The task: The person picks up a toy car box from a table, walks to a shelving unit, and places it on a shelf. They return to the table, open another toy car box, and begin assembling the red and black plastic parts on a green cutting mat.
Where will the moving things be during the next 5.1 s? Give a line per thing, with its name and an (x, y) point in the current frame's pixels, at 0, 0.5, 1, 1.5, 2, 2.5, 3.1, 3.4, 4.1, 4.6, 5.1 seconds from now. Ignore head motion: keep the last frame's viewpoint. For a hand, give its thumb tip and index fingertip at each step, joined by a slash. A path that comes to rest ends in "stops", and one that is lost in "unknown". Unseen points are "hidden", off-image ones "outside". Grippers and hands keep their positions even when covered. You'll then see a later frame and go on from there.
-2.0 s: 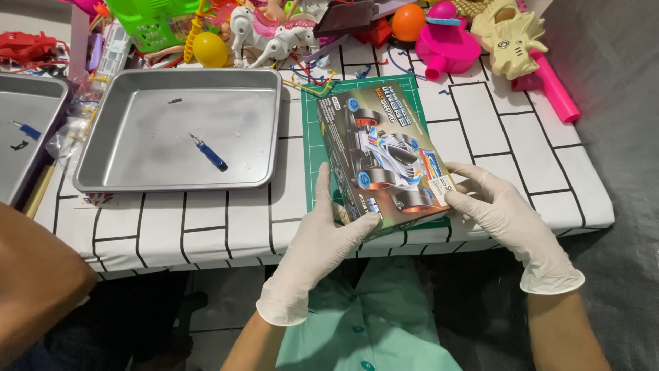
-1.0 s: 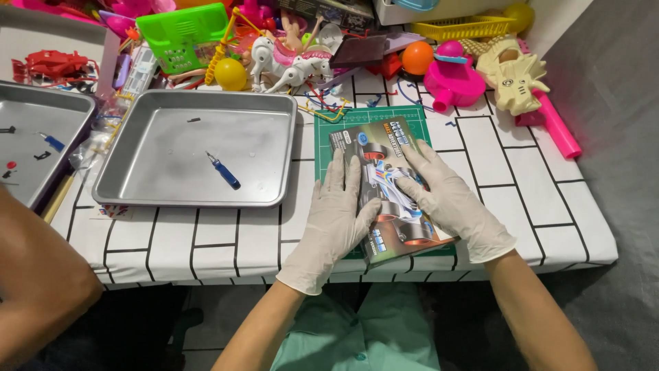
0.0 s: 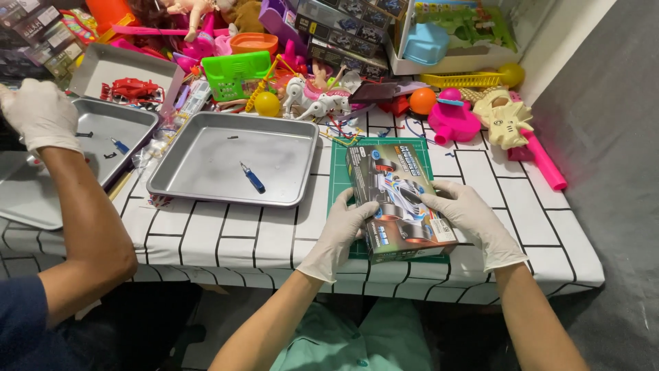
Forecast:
toy car box with blue-wheeled racer: (401, 199) (400, 197) (402, 195) (396, 169) (325, 145) (315, 232) outside hidden hidden hidden hidden
left hand: (383, 205)/(353, 192) (380, 203)/(351, 188) (371, 191)/(356, 183) (396, 165)/(384, 165) (273, 142)/(304, 139) (251, 208)/(318, 204) outside unknown
right hand: (409, 197)/(415, 185) (425, 195)/(426, 181) (437, 208)/(435, 191) (429, 200)/(432, 190) (369, 159)/(367, 173) (350, 288)/(371, 278) unknown

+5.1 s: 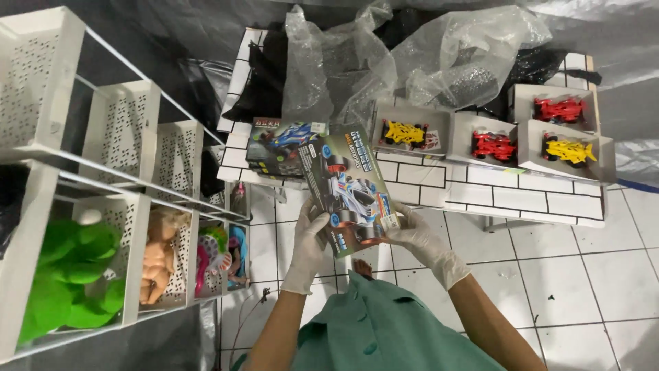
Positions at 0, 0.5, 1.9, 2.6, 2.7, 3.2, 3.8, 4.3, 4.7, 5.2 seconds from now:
toy car box with blue-wheeled racer: (350, 191) (374, 136) (358, 88) (316, 109) (301, 122) (289, 145) (289, 142) (290, 141) (290, 141) (293, 136)
left hand: (330, 215)/(316, 196) (328, 169)/(318, 162) (252, 268)/(265, 274) (255, 268)/(266, 272) (255, 269)/(265, 273) (252, 287)/(265, 287) (257, 284)/(268, 286) (255, 287)/(267, 287) (255, 289)/(266, 289) (252, 291)/(263, 293)
right hand: (381, 233)/(381, 202) (396, 165)/(398, 145) (377, 103)/(379, 93) (347, 98)/(337, 88) (334, 105)/(324, 97) (312, 121)/(305, 114) (308, 116)/(307, 106) (308, 116)/(308, 108) (309, 116)/(308, 110) (317, 115)/(318, 109)

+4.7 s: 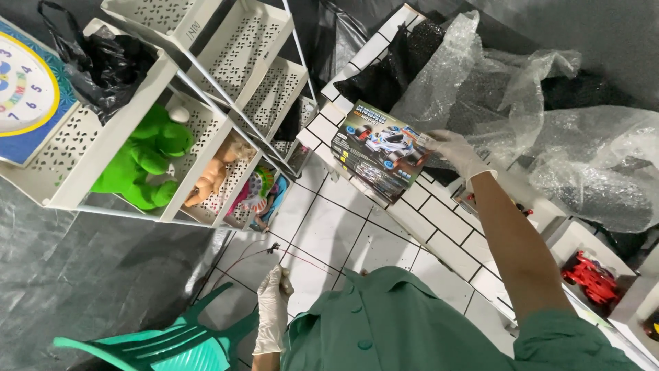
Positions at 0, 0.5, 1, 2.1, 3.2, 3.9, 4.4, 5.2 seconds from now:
left hand: (277, 267)/(285, 273) (274, 268)/(282, 276) (257, 284)/(268, 282) outside outside outside outside outside
right hand: (424, 143)/(426, 133) (432, 143)/(435, 136) (455, 169)/(480, 159) outside outside outside outside outside

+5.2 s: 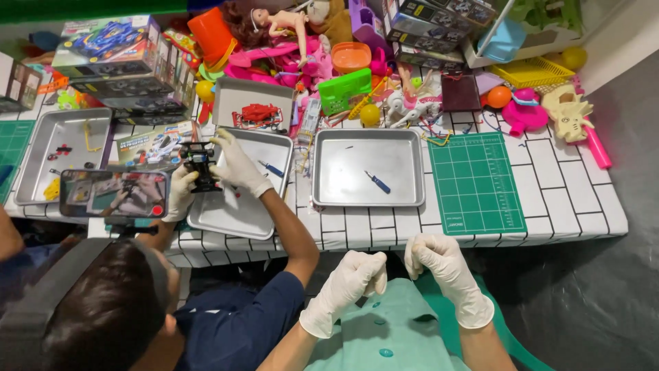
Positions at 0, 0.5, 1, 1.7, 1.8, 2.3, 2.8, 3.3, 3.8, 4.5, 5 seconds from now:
left hand: (388, 254)/(379, 294) (472, 153)/(478, 160) (466, 159)/(461, 152) (453, 160)/(456, 159) (461, 170)/(462, 165) (459, 200)/(451, 180) (462, 200)/(452, 184) (462, 211)/(452, 190) (485, 180)/(485, 170) (476, 169)/(471, 175) (476, 170)/(471, 176)
right hand: (414, 247)/(415, 270) (519, 131)/(506, 147) (504, 123)/(491, 125) (516, 145)/(508, 146) (522, 149)/(517, 148) (526, 158)/(518, 161) (520, 171)/(517, 169) (523, 182)/(519, 179) (532, 97)/(519, 92) outside/(478, 19) outside/(479, 12)

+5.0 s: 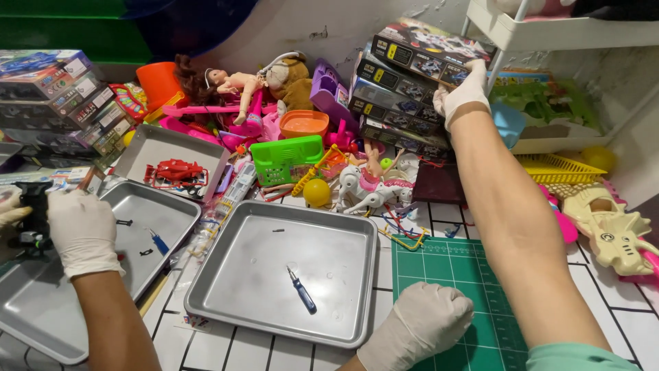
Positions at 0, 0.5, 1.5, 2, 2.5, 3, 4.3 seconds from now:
dark box lid with yellow-wheeled racer: (430, 49) (411, 58) (390, 233) (389, 249) (391, 259) stops
left hand: (465, 304)/(455, 313) (472, 302)/(472, 299) (342, 260)/(329, 245) (334, 266)/(322, 258) (346, 282)/(337, 278) (352, 286)/(339, 278) (346, 288)/(332, 280)
right hand: (467, 65)/(462, 85) (475, 90)/(474, 97) (489, 269)/(472, 249) (480, 288)/(465, 267) stops

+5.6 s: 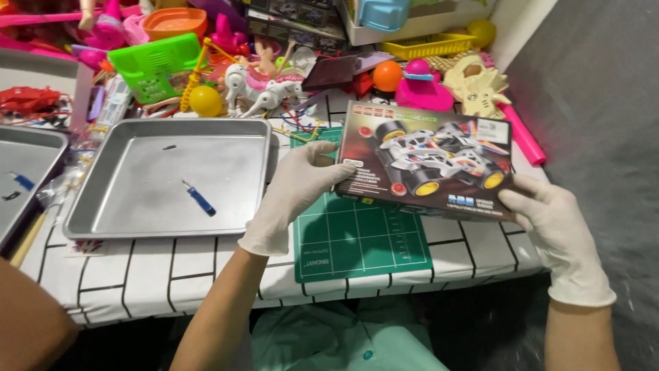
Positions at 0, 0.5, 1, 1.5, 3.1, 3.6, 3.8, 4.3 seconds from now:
dark box lid with yellow-wheeled racer: (425, 160) (521, 214) (516, 213) (521, 203) hidden hidden hidden (520, 218)
white box base with red and black car parts: hidden hidden hidden hidden (505, 210) (489, 217) (462, 233) (412, 195)
left hand: (354, 166)/(338, 147) (454, 179)/(442, 175) (469, 183)/(448, 182) (487, 159)/(466, 160) (447, 177)/(428, 173) (416, 164)/(418, 160) (400, 165)/(405, 165) (325, 135)/(336, 148)
right hand: (501, 194)/(497, 174) (571, 277)/(571, 260) (559, 275)/(557, 261) (555, 263)/(540, 272) unknown

